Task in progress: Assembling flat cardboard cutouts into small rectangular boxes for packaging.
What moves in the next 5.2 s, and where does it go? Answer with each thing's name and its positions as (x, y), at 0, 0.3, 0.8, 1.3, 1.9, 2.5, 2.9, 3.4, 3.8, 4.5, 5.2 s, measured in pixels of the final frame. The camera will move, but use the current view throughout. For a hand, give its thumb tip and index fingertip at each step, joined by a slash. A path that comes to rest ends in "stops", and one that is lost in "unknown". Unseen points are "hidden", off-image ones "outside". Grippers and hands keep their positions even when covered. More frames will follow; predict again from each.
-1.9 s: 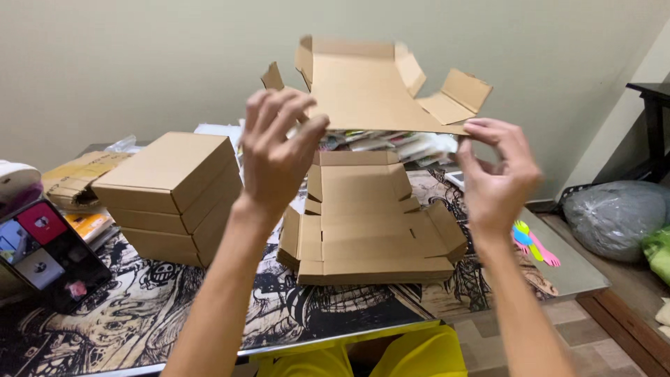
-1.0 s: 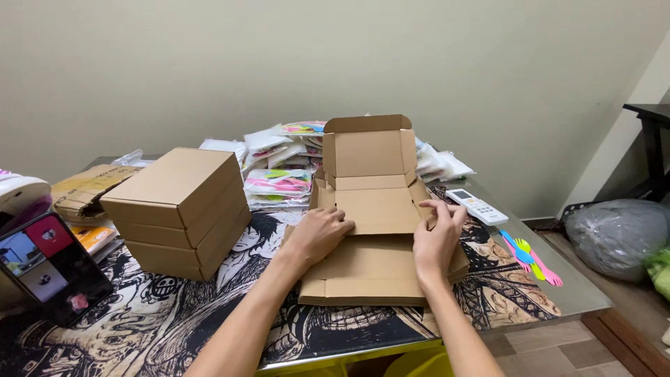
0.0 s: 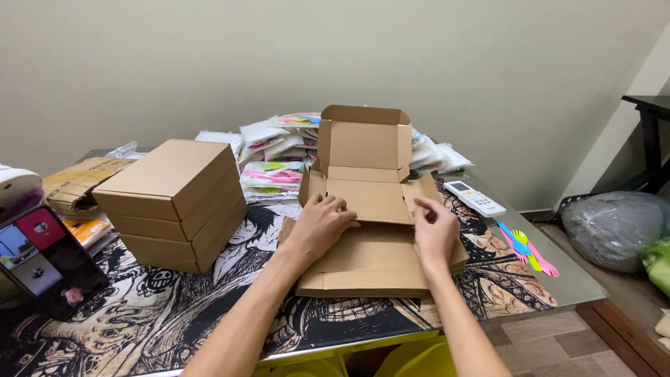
brown cardboard mailer box cutout: (365, 183) (371, 187) (373, 185) (372, 186) (376, 194) (366, 208) (357, 218) (357, 214) (367, 218) (357, 207) (335, 167)
left hand: (357, 223)/(355, 220) (359, 221)/(354, 223) (366, 219)/(357, 223) (367, 217)/(361, 220) (350, 188)/(350, 191) (288, 170)/(261, 157) (287, 185)/(282, 168) (279, 163)/(276, 160) (345, 211)/(341, 186) (308, 167)/(302, 170) (265, 161)/(262, 172)
right hand: (414, 211)/(408, 201) (430, 206)/(428, 195) (432, 203)/(427, 191) (426, 207)/(424, 192) (434, 205)/(427, 187) (459, 195)/(457, 181) (448, 197)/(449, 180) (439, 197)/(433, 183) (437, 198)/(428, 184) (438, 197)/(429, 184) (401, 199)/(403, 174)

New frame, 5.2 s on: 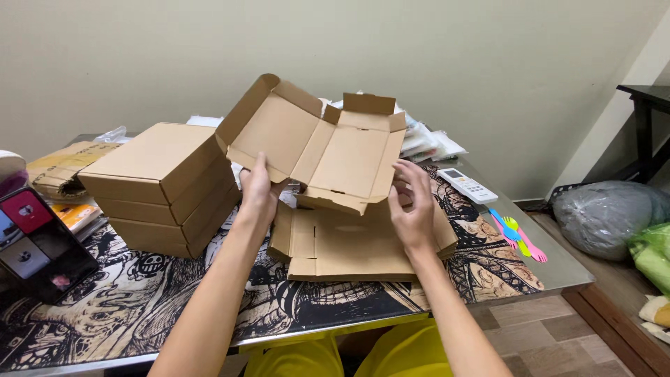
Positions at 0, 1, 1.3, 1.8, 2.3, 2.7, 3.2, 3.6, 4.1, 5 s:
brown cardboard mailer box cutout: (330, 155) (342, 157) (345, 156) (352, 155) (348, 146) (347, 146) (350, 144) (357, 125) (379, 133) (349, 145)
left hand: (258, 148)/(255, 160) (321, 166)/(310, 155) (321, 164)/(312, 157) (328, 167)/(321, 155) (316, 177)/(314, 162) (321, 174)/(311, 166) (313, 155)/(318, 166) (331, 169)/(327, 161) (333, 164)/(324, 140) (333, 181)/(318, 176)
right hand: (396, 188)/(399, 163) (368, 199)/(381, 167) (366, 199)/(378, 168) (368, 200)/(369, 178) (367, 203)/(357, 189) (352, 215)/(355, 185) (363, 213)/(367, 176) (375, 183)/(384, 166) (356, 190)/(360, 187) (334, 220)/(350, 195)

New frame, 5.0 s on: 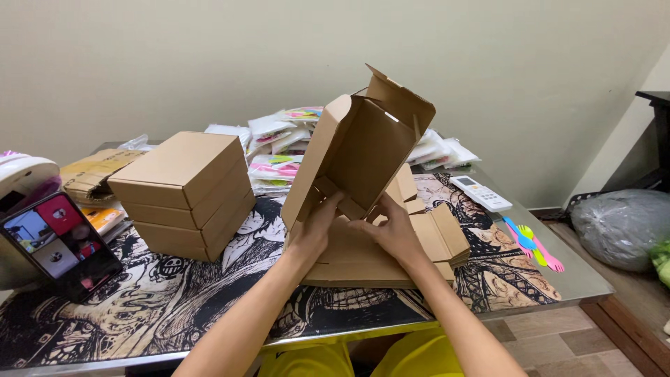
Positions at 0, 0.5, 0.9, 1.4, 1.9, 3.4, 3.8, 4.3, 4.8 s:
brown cardboard mailer box cutout: (361, 152) (367, 152) (365, 155) (395, 144) (395, 153) (402, 157) stops
left hand: (346, 187)/(331, 183) (345, 196)/(334, 194) (347, 197)/(339, 196) (356, 188)/(344, 172) (352, 192)/(340, 173) (359, 192)/(356, 186) (361, 194)/(359, 190) (369, 194)/(363, 187) (362, 195)/(360, 189)
right hand: (347, 225)/(362, 201) (353, 218)/(367, 206) (351, 220)/(365, 208) (370, 208)/(380, 202) (368, 206)/(376, 204) (367, 204)/(380, 201) (370, 204)/(380, 200) (372, 199)/(382, 199) (369, 206)/(382, 199)

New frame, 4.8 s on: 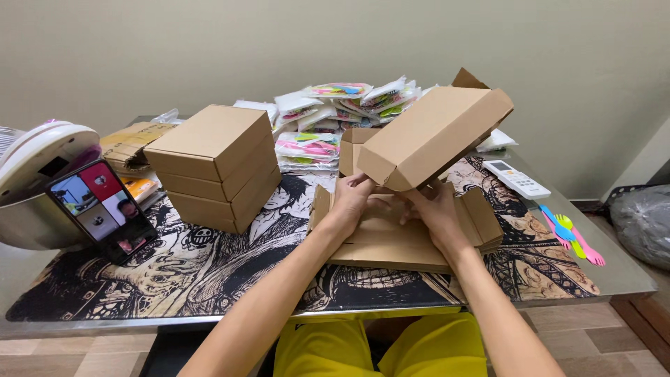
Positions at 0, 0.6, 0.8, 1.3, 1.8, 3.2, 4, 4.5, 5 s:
brown cardboard mailer box cutout: (434, 138) (428, 152) (428, 152) (414, 133) (412, 125) (415, 149) (410, 144) (425, 142) (403, 140)
left hand: (390, 175)/(387, 169) (375, 153)/(364, 133) (403, 182)/(363, 140) (384, 163)/(354, 134) (354, 135)/(367, 146) (387, 155)/(393, 149) (401, 173)/(392, 179) (410, 180)/(397, 136) (418, 201)/(419, 185)
right hand: (397, 188)/(410, 181) (442, 160)/(429, 169) (453, 157)/(438, 169) (494, 161)/(453, 166) (483, 166)/(449, 161) (455, 165)/(448, 160) (445, 161)/(440, 156) (440, 167)/(426, 170) (419, 178)/(409, 175)

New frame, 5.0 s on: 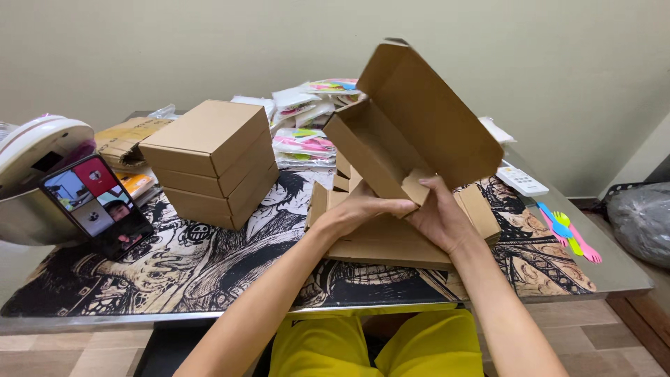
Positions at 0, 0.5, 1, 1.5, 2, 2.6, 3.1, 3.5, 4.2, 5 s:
brown cardboard mailer box cutout: (403, 136) (429, 151) (460, 164) (450, 185) (451, 179) (448, 173) (438, 170) (438, 163) (394, 146) (384, 139)
left hand: (418, 198)/(419, 182) (416, 224)/(399, 163) (417, 224)/(417, 173) (424, 208)/(414, 168) (406, 206)/(404, 189) (409, 207)/(401, 195) (415, 204)/(409, 186) (419, 212)/(403, 197) (415, 201)/(403, 191) (410, 195)/(399, 185)
right hand: (419, 175)/(409, 171) (406, 184)/(405, 178) (408, 184)/(410, 183) (413, 180)/(419, 183) (410, 179)/(420, 183) (410, 178)/(418, 192) (407, 178)/(413, 175) (411, 179)/(416, 184) (441, 172)/(429, 172) (423, 170)/(419, 170)

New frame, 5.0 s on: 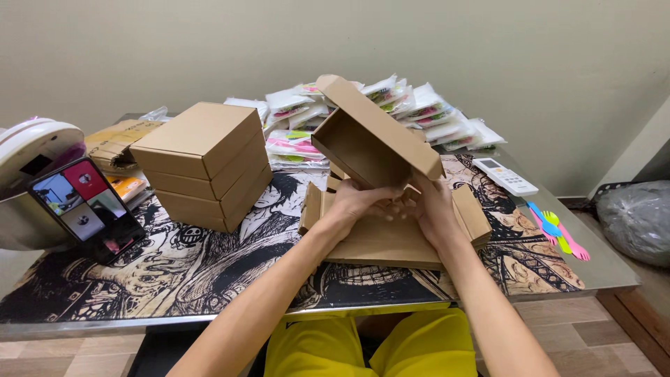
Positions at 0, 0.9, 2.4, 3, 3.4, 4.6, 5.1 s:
brown cardboard mailer box cutout: (375, 141) (379, 140) (381, 134) (392, 136) (418, 135) (468, 172) (474, 168)
left hand: (400, 196)/(390, 186) (399, 196)/(384, 182) (397, 191)/(382, 179) (402, 194)/(388, 182) (404, 195)/(390, 177) (409, 214)/(397, 188) (412, 211)/(402, 192)
right hand: (413, 171)/(410, 172) (432, 175)/(417, 170) (432, 172)/(422, 170) (417, 171)/(416, 171) (404, 172)/(402, 179) (409, 177)/(407, 190) (427, 169)/(421, 178)

